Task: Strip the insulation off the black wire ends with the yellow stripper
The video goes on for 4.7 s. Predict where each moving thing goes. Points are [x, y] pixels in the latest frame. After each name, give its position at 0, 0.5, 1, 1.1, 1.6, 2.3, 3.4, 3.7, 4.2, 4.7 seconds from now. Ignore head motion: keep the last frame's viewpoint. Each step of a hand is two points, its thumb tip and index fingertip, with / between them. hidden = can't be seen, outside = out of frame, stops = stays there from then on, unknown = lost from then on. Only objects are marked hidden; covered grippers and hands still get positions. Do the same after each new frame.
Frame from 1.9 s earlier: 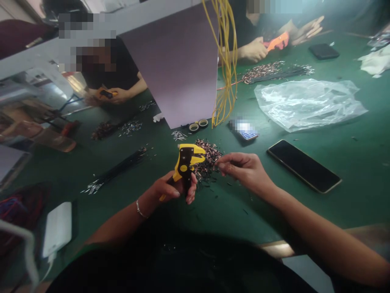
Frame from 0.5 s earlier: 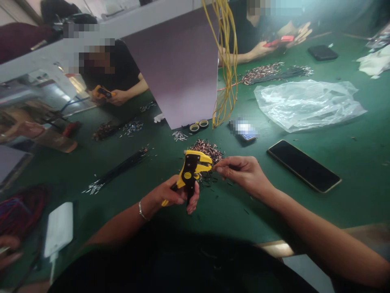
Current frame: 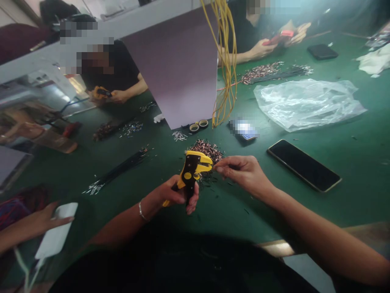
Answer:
thin black wire: [226, 167] [227, 166] [227, 165] [227, 166] [226, 164] [223, 175] [227, 164] stops
left hand: [183, 203]/[197, 194] [189, 200]/[196, 195] [194, 200]/[196, 195] [194, 200]/[196, 195] [193, 197]/[194, 192] [191, 194]/[194, 189] [184, 204]/[200, 194] [179, 201]/[204, 191] [173, 215]/[207, 186] [178, 211]/[204, 185]
right hand: [217, 170]/[214, 172] [217, 169]/[215, 171] [216, 168]/[214, 169] [215, 170]/[213, 168] [212, 171]/[211, 161] [219, 171]/[220, 181] [217, 165]/[214, 173] [216, 167]/[213, 172] [218, 168]/[213, 173] [219, 168]/[212, 170]

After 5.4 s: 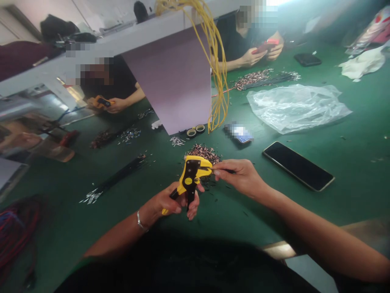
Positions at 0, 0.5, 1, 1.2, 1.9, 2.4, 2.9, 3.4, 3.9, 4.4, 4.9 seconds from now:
yellow and black wire stripper: [189, 181] [188, 180] [187, 178] [185, 176] [174, 164] [173, 163] [179, 168] [183, 173] [191, 180] [194, 182] [194, 183]
thin black wire: [224, 169] [224, 168] [223, 168] [222, 166] [223, 171] [215, 184] [221, 175] [221, 178] [221, 182] stops
left hand: [181, 214]/[202, 191] [190, 208]/[198, 197] [193, 205]/[192, 199] [191, 204]/[192, 197] [173, 196]/[188, 178] [177, 195]/[188, 177] [177, 200]/[191, 178] [181, 206]/[197, 182] [193, 212]/[204, 187] [197, 211]/[204, 193] [200, 204]/[200, 196]
right hand: [216, 172]/[209, 174] [216, 169]/[210, 170] [215, 171]/[210, 171] [216, 169]/[211, 171] [215, 174]/[211, 179] [208, 187]/[206, 194] [213, 175]/[215, 184] [213, 179]/[218, 189] [212, 181]/[216, 194] [209, 183]/[214, 196] [209, 185]/[214, 196]

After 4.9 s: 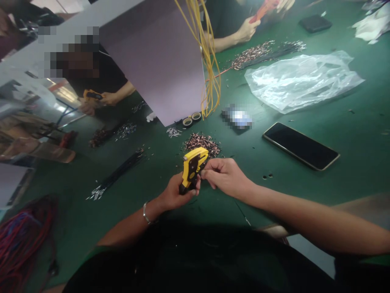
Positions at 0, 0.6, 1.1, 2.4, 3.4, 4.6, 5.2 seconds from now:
yellow and black wire stripper: [191, 173] [190, 168] [174, 156] [172, 167] [177, 171] stops
thin black wire: [215, 171] [214, 169] [210, 173] [221, 153] stops
left hand: [198, 193]/[198, 185] [195, 185]/[193, 182] [174, 185]/[189, 168] [169, 199]/[187, 178] [175, 203]/[192, 183] [178, 202]/[190, 188] [185, 196]/[188, 189]
right hand: [205, 174]/[210, 184] [199, 171]/[206, 178] [203, 175]/[203, 182] [213, 158]/[214, 159] [211, 156]/[212, 158] stops

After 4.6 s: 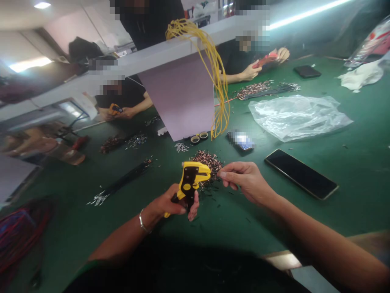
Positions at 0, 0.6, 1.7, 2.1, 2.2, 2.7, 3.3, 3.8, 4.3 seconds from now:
yellow and black wire stripper: [186, 186] [186, 183] [176, 169] [181, 174] [182, 175] [187, 184] [189, 186] [188, 186] [190, 190]
thin black wire: [228, 172] [227, 171] [225, 175] [223, 178] [223, 177] [226, 176] [225, 177] [226, 175] [225, 178]
left hand: [184, 214]/[195, 201] [191, 209]/[193, 202] [183, 197]/[188, 184] [182, 205]/[192, 188] [182, 207]/[194, 190] [181, 218]/[198, 202] [184, 219]/[198, 205] [188, 216]/[196, 208] [193, 219]/[195, 211]
right hand: [217, 174]/[217, 176] [216, 174]/[217, 177] [214, 180]/[215, 181] [213, 182]/[213, 183] [214, 180]/[214, 182] stops

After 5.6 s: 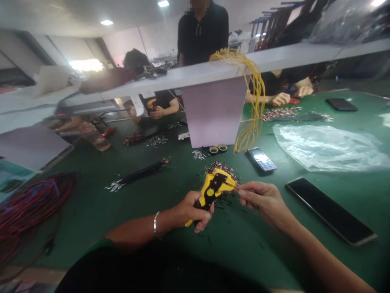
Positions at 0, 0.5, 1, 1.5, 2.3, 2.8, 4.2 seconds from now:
yellow and black wire stripper: [210, 192] [203, 178] [206, 179] [202, 176] [198, 170] [173, 170] [189, 181]
thin black wire: [246, 190] [246, 192] [231, 206] [234, 200] [241, 173] [214, 192] [231, 190]
left hand: [211, 220]/[211, 213] [208, 205]/[211, 195] [214, 203]/[212, 193] [210, 200]/[209, 190] [199, 197]/[203, 184] [175, 202]/[182, 186] [189, 216]/[198, 197]
right hand: [236, 192]/[236, 192] [236, 194]/[234, 195] [223, 207]/[221, 213] [226, 202]/[226, 207] [240, 177]/[239, 180] [220, 196]/[221, 204] [225, 192]/[222, 193]

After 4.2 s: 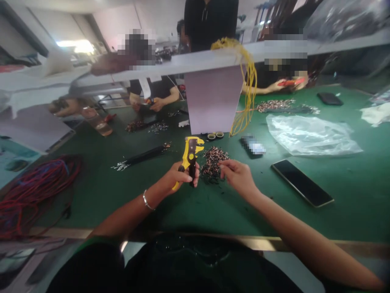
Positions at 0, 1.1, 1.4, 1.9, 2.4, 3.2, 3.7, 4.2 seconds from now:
yellow and black wire stripper: [190, 156] [203, 169] [204, 170] [205, 173] [205, 175] [200, 161] [197, 162] [193, 159]
thin black wire: [225, 165] [223, 175] [224, 175] [223, 177] [223, 177] [224, 171] [214, 181] [223, 172]
left hand: [190, 182]/[198, 169] [202, 192]/[210, 178] [203, 193]/[211, 179] [207, 192]/[210, 184] [208, 190]/[206, 185] [200, 183]/[205, 176] [192, 183]/[204, 177] [189, 183]/[202, 172]
right hand: [220, 166]/[217, 169] [217, 173]/[217, 180] [217, 172]/[218, 179] [214, 175]/[218, 181] [214, 177]/[218, 182] [215, 169]/[215, 176] [207, 180]/[212, 190] [215, 173]/[217, 177]

